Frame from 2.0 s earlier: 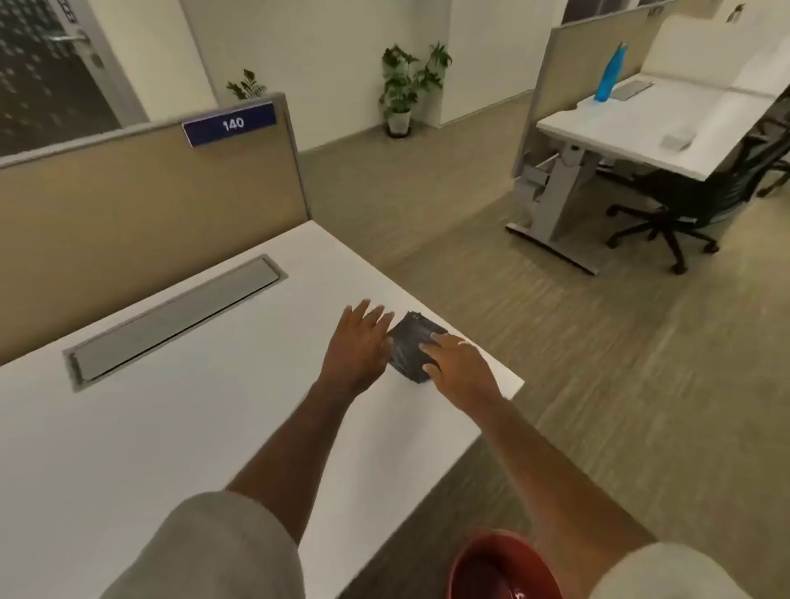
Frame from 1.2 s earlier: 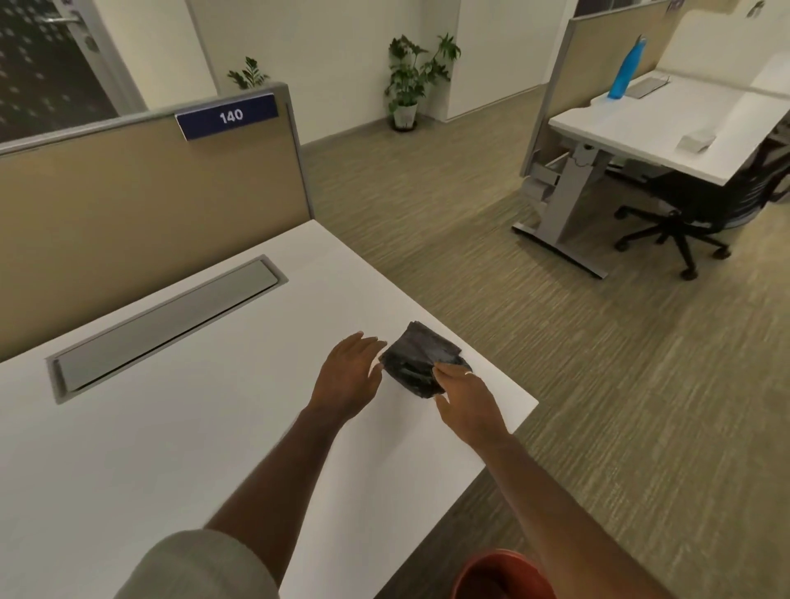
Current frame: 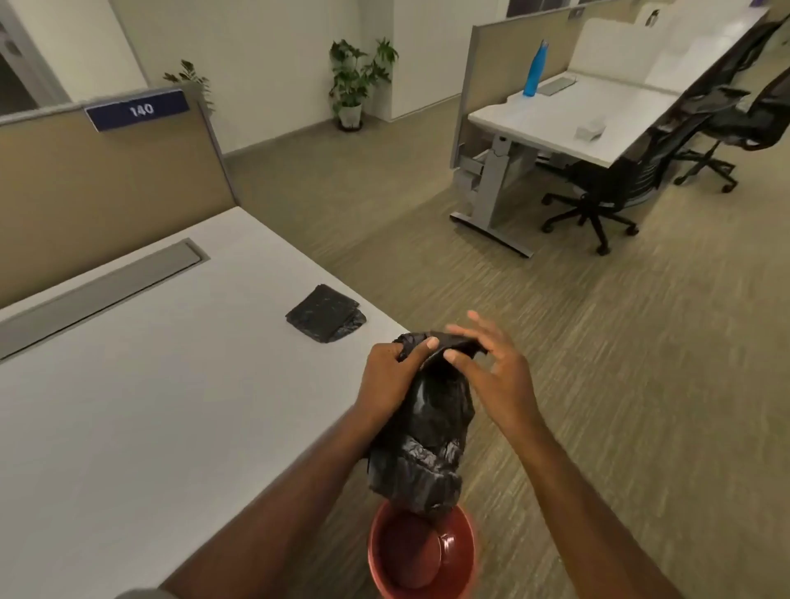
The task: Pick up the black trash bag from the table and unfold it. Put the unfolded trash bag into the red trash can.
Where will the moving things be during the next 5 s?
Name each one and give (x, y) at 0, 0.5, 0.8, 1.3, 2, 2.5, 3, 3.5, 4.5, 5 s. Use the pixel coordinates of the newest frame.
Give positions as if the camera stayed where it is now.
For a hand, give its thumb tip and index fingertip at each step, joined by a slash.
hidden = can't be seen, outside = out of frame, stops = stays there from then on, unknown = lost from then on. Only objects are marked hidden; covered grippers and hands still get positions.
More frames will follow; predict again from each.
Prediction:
black trash bag: (423, 422) (459, 429) (433, 463) (396, 576) (409, 532) (406, 533) (419, 532) (428, 522) (417, 538) (415, 543)
left hand: (433, 336)/(417, 376) (409, 475)/(399, 479) (375, 492)/(377, 486) (401, 549)/(403, 542) (404, 509)/(402, 506) (382, 503)/(381, 503) (369, 491)/(375, 484) (393, 465)/(382, 480) (380, 515)/(371, 525) (362, 532)/(366, 534)
right hand: (446, 354)/(449, 322) (532, 343)/(521, 359) (522, 416)/(518, 421) (456, 496)/(459, 506) (466, 525)/(468, 531) (489, 525)/(482, 527) (482, 533)/(469, 529) (490, 514)/(491, 516) (466, 536)/(467, 536) (477, 569)/(471, 561)

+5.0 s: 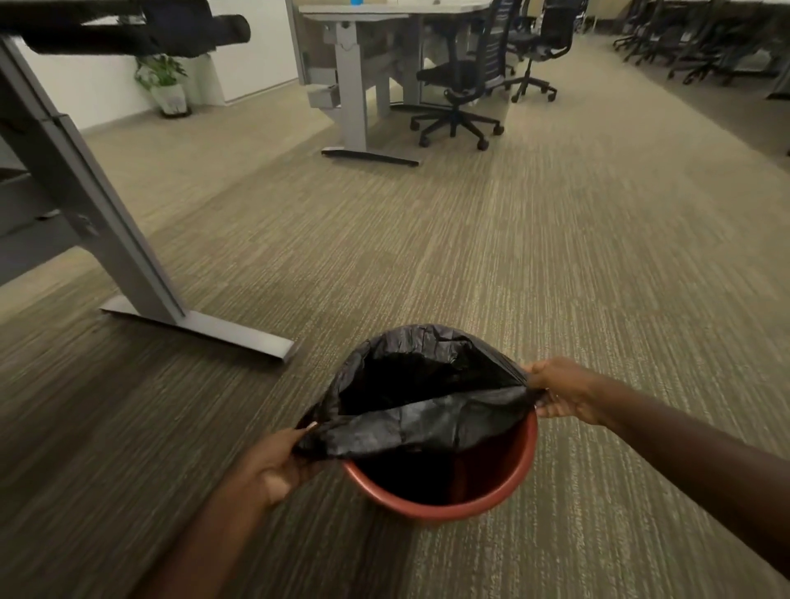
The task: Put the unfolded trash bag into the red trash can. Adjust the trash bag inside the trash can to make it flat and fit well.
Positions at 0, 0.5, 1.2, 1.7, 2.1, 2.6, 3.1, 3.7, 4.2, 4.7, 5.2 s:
black trash bag: (420, 401) (422, 411) (436, 445) (430, 413) (433, 417) (427, 433) (434, 428) (433, 424) (435, 428) (435, 430) (429, 425)
left hand: (320, 433)/(327, 430) (351, 455)/(349, 452) (398, 567)/(399, 522) (357, 480)/(358, 509) (374, 501)/(397, 500) (384, 521)/(388, 528) (379, 509)/(387, 530) (307, 429)/(317, 425) (354, 419)/(351, 393) (358, 404)/(359, 388) (415, 382)/(409, 364)
right hand: (529, 390)/(514, 389) (540, 409)/(530, 421) (536, 413)/(522, 421) (514, 426)/(510, 420) (531, 414)/(514, 428) (528, 392)/(520, 408) (522, 415)/(514, 413) (547, 365)/(542, 366) (416, 451)/(417, 454) (416, 432)/(422, 432) (428, 489)/(429, 479)

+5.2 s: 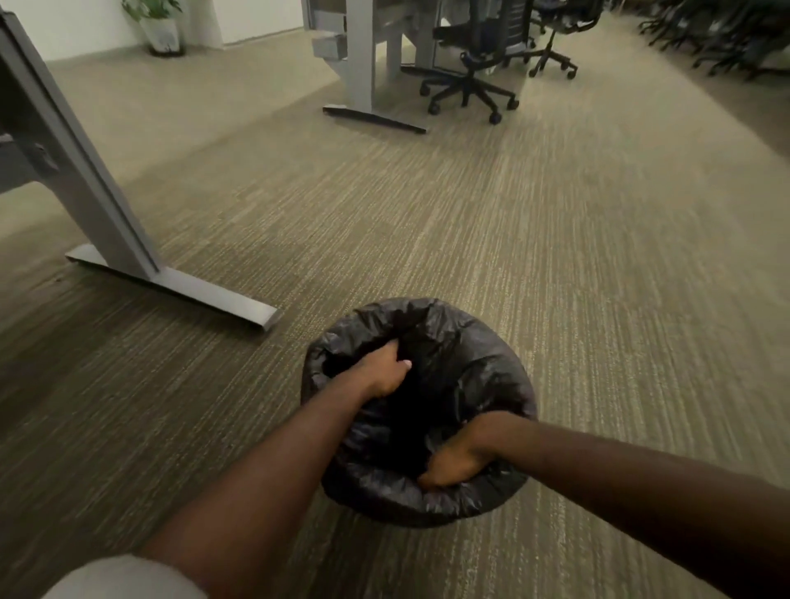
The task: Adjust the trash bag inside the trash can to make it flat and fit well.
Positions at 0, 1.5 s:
black trash bag: (417, 411) (286, 317)
red trash can: (417, 426) (289, 349)
left hand: (406, 363)/(400, 344) (184, 309)/(181, 316)
right hand: (411, 482)/(412, 470) (361, 278)/(365, 281)

